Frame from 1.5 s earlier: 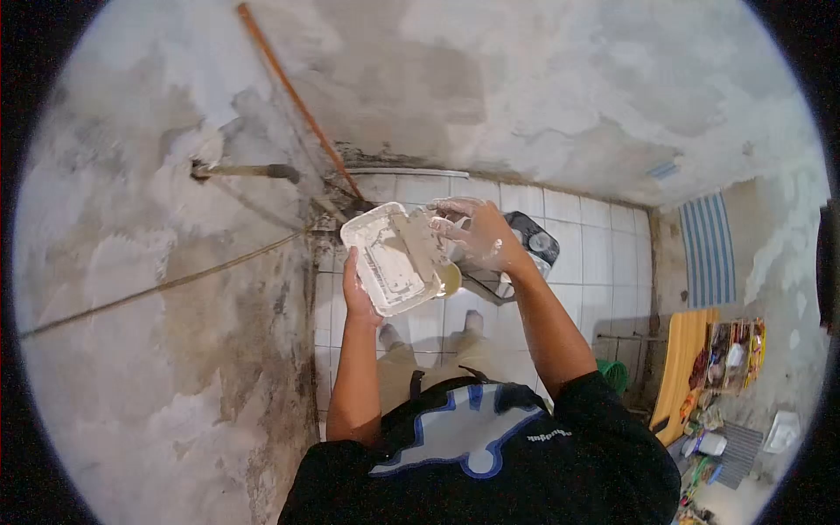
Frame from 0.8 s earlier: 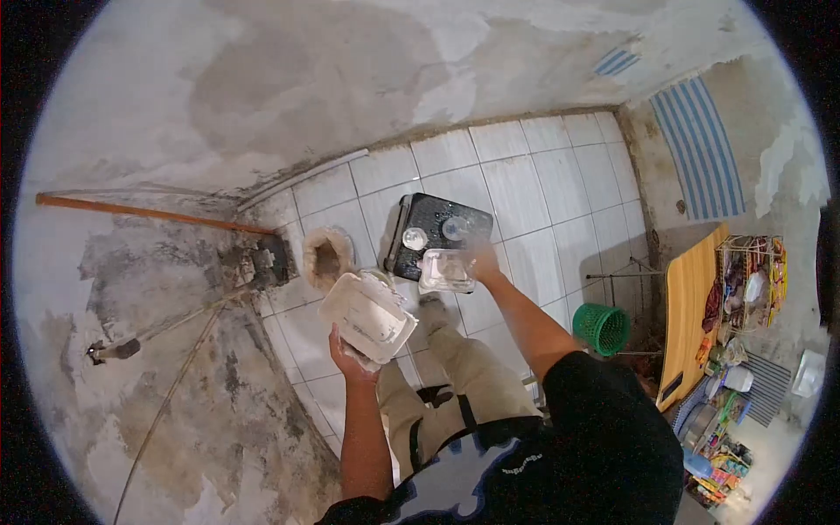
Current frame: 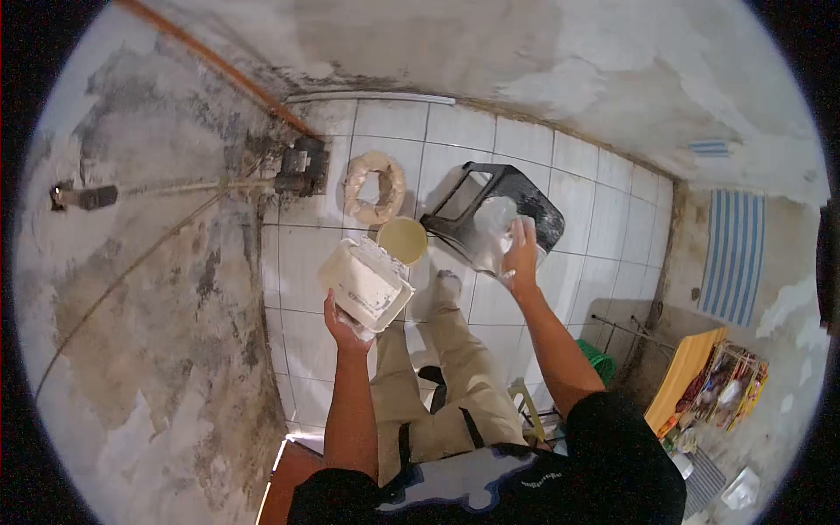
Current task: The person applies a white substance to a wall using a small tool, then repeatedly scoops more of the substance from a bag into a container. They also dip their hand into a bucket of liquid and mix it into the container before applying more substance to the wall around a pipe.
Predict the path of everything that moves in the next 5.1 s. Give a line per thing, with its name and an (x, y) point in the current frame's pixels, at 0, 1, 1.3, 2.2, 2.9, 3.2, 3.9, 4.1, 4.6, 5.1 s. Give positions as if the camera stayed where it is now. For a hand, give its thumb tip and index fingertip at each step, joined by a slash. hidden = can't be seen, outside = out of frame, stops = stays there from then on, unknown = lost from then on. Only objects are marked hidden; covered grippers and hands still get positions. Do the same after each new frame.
white rectangular mixing tray with scraper: (366, 285) (356, 286) (358, 281) (362, 285) (327, 320) (317, 351) (348, 364) (360, 368) (397, 380) (382, 385)
clear plastic cup: (496, 218) (385, 236) (391, 245) (386, 236) (339, 351) outside hidden hidden outside outside
left hand: (328, 293)/(346, 276) (334, 296)/(345, 286) (338, 292)/(347, 282) (342, 294)/(350, 284) (301, 341)/(311, 313) (284, 379)/(302, 336) unknown
right hand: (491, 236)/(509, 224) (407, 257)/(404, 237) (410, 260)/(404, 247) (406, 246)/(404, 241) (410, 302)/(404, 284) (422, 393)/(407, 375) (496, 460)/(478, 452) (505, 469)/(483, 461) (511, 452)/(475, 446) (500, 460)/(454, 456)

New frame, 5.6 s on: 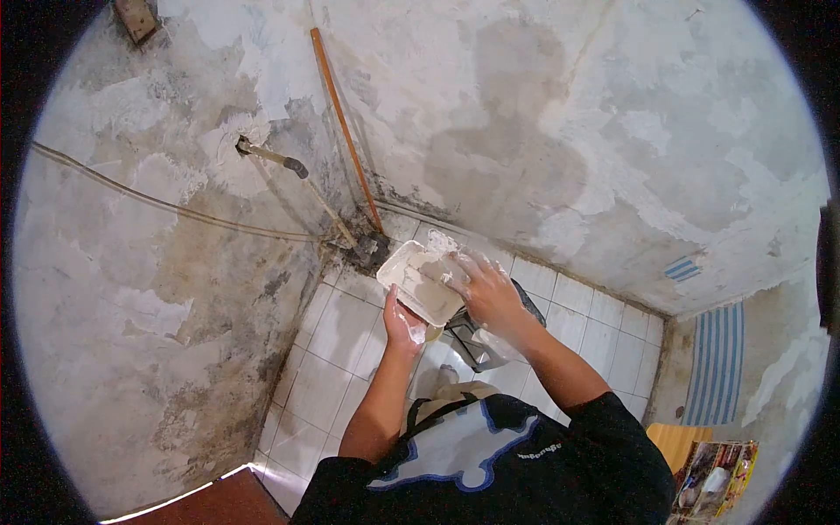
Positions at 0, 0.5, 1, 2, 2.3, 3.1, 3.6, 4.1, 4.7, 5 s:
white rectangular mixing tray with scraper: (423, 282) (433, 283) (453, 293) (447, 303) (435, 302) (394, 293) (387, 297) (383, 285) stops
clear plastic cup: (449, 273) (468, 270) (538, 281) (521, 307) stops
powder-coated plastic scoop cup: (497, 298) (497, 298) (497, 298) (497, 298) (497, 298) (431, 283) (418, 290) (428, 300) hidden hidden
left hand: (393, 286)/(411, 274) (404, 285)/(422, 275) (425, 293)/(440, 284) (428, 299)/(435, 297) (415, 299)/(423, 296) (372, 293)/(381, 292) (369, 297)/(374, 297) (372, 288)/(371, 287) (365, 284)/(372, 284) (367, 281)/(373, 282)
right hand: (467, 295)/(445, 278) (472, 298)/(458, 279) (545, 291)/(552, 286) (505, 315)/(510, 302) (502, 305)/(505, 299) (428, 283)/(432, 273) (418, 289)/(418, 284) (418, 291)/(421, 286) (412, 284)/(414, 282) (408, 279)/(412, 269)

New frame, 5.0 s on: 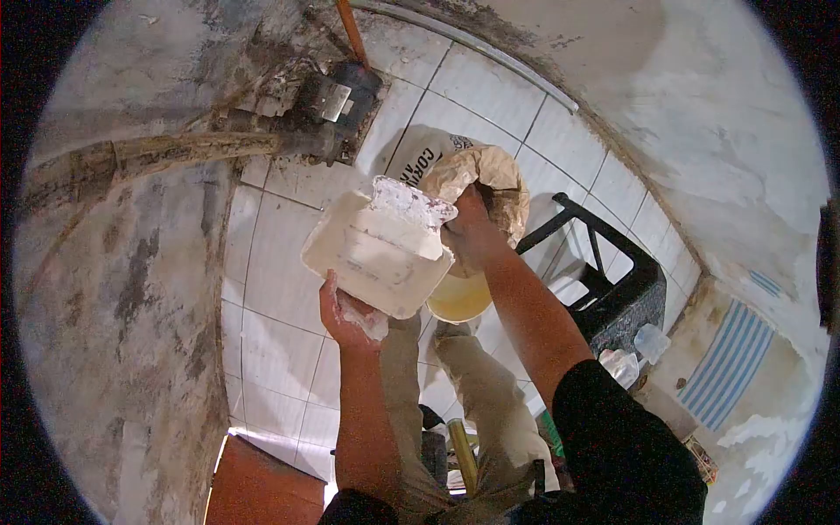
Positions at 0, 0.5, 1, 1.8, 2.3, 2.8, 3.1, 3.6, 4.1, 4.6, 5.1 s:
white rectangular mixing tray with scraper: (378, 253) (376, 248) (382, 242) (386, 248) (386, 249) (397, 256) (408, 251) (412, 256) (412, 251) (397, 252) (397, 258)
powder-coated plastic scoop cup: hidden hidden hidden hidden (469, 214) (484, 279) (427, 300) (440, 284) (445, 286) (494, 276) (477, 220)
left hand: (326, 276)/(343, 252) (324, 271)/(341, 245) (331, 264)/(347, 240) (340, 270)/(356, 242) (340, 272)/(358, 242) (351, 276)/(373, 244) (370, 276)/(390, 250) (377, 272)/(398, 242) (373, 271)/(397, 241) (355, 274)/(377, 242) (351, 286)/(367, 253)
right hand: (437, 213)/(447, 181) (437, 208)/(438, 175) (437, 198)/(441, 187) (456, 205)/(465, 189) (471, 239)/(473, 217) (505, 320)/(502, 288) (455, 339)/(436, 294) (463, 310)/(425, 272) (460, 316)/(446, 261) (510, 310)/(507, 247) (484, 243)/(486, 209)

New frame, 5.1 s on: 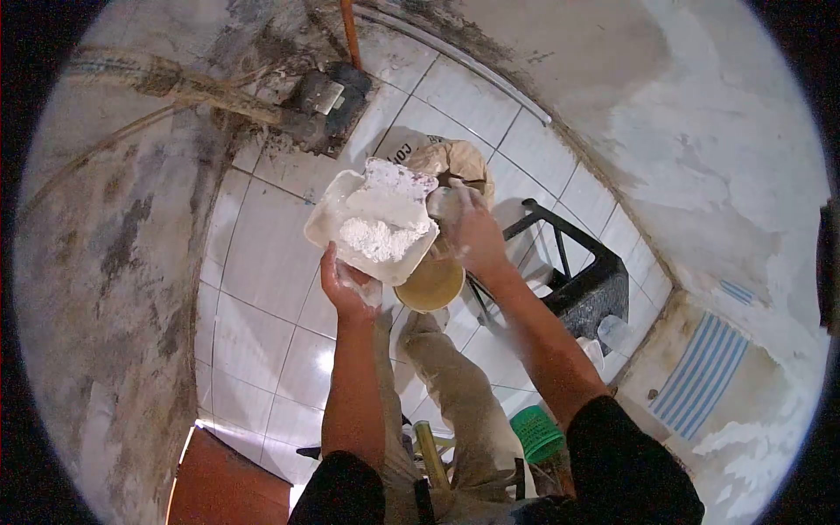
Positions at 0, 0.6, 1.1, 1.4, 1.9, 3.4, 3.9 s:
white rectangular mixing tray with scraper: (371, 227) (349, 229) (356, 227) (357, 228) (361, 221) (353, 232) (354, 233)
left hand: (329, 247)/(345, 224) (304, 250)/(321, 230) (313, 245)/(331, 224) (314, 244)/(330, 225) (319, 238)/(334, 220) (315, 250)/(330, 232) (315, 250)/(329, 233)
right hand: (451, 225)/(454, 195) (433, 206)/(437, 196) (425, 213)/(425, 205) (410, 201)/(410, 195) (427, 207)/(431, 203) (420, 198)/(420, 186) (424, 214)/(426, 209)

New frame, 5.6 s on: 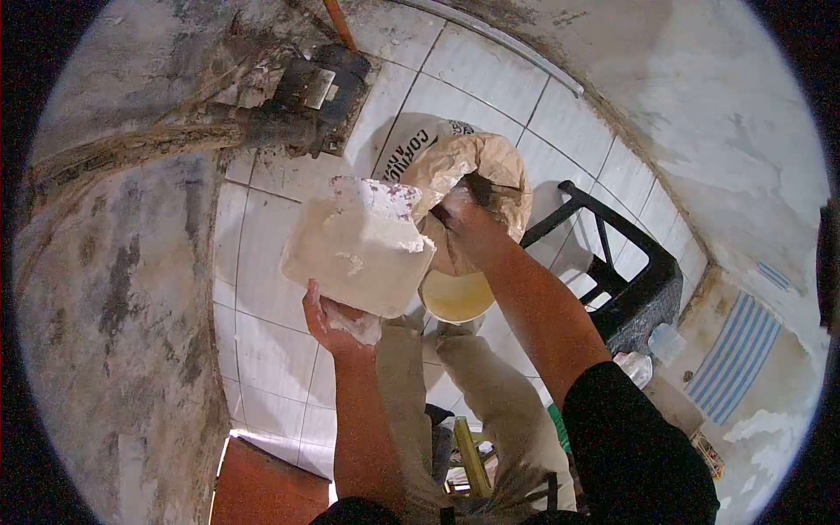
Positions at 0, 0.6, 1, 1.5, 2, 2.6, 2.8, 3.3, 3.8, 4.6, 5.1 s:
white rectangular mixing tray with scraper: (358, 256) (360, 255) (368, 252) (365, 244) (360, 248) (391, 242) (405, 236) (423, 228) (427, 227) (361, 254) (363, 275)
powder-coated plastic scoop cup: hidden (461, 198) (466, 216) (459, 214) (460, 216) (486, 239) (464, 254) (465, 249) (499, 251) hidden hidden
left hand: (309, 287)/(324, 257) (312, 289)/(326, 258) (320, 281)/(338, 251) (317, 275)/(336, 246) (313, 282)/(331, 250) (333, 272)/(359, 237) (357, 264)/(381, 233) (376, 251)/(397, 223) (372, 251)/(398, 224) (309, 289)/(324, 258) (319, 309)/(333, 273)
right hand: (424, 202)/(419, 184) (441, 199)/(445, 185) (468, 215)/(465, 199) (471, 210)/(468, 196) (465, 213)/(460, 196) (497, 271)/(511, 214) (459, 292)/(470, 251) (472, 294)/(474, 267) (487, 287)/(509, 257) (453, 224)/(449, 211) (433, 196)/(430, 178)

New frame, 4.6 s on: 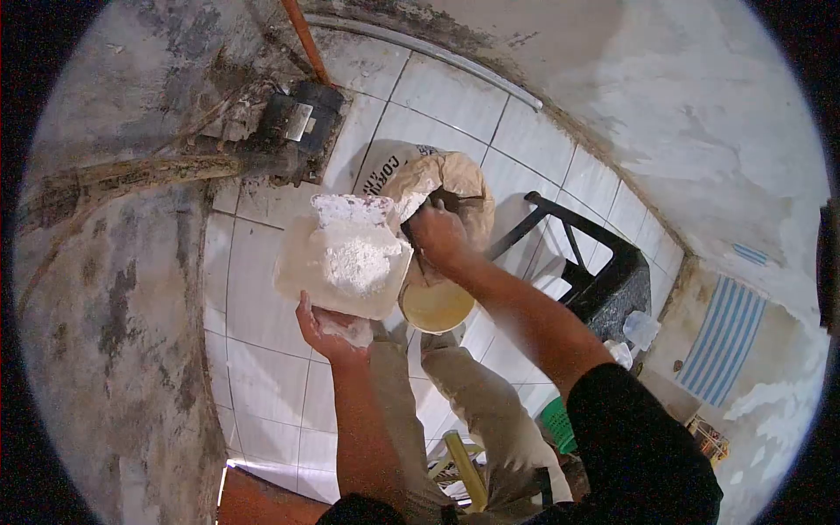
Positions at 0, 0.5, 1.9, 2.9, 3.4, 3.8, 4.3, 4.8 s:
white rectangular mixing tray with scraper: (345, 266) (348, 287) (332, 281) (336, 269) (345, 265) (343, 252) (340, 261) (342, 260)
powder-coated plastic scoop cup: hidden hidden hidden hidden hidden hidden (425, 219) (445, 236)
left hand: (301, 300)/(313, 273) (310, 318)/(321, 288) (299, 319)/(306, 290) (295, 307)/(305, 277) (303, 298)/(317, 269) (300, 289)/(310, 258) (301, 299)/(311, 266) (303, 296)/(315, 263)
right hand: (426, 237)/(421, 226) (406, 214)/(403, 198) (425, 228)/(417, 216) (425, 177)/(411, 171) (379, 218)/(370, 199) (401, 230)/(390, 207) (420, 229)/(410, 215) (449, 228)/(442, 216)

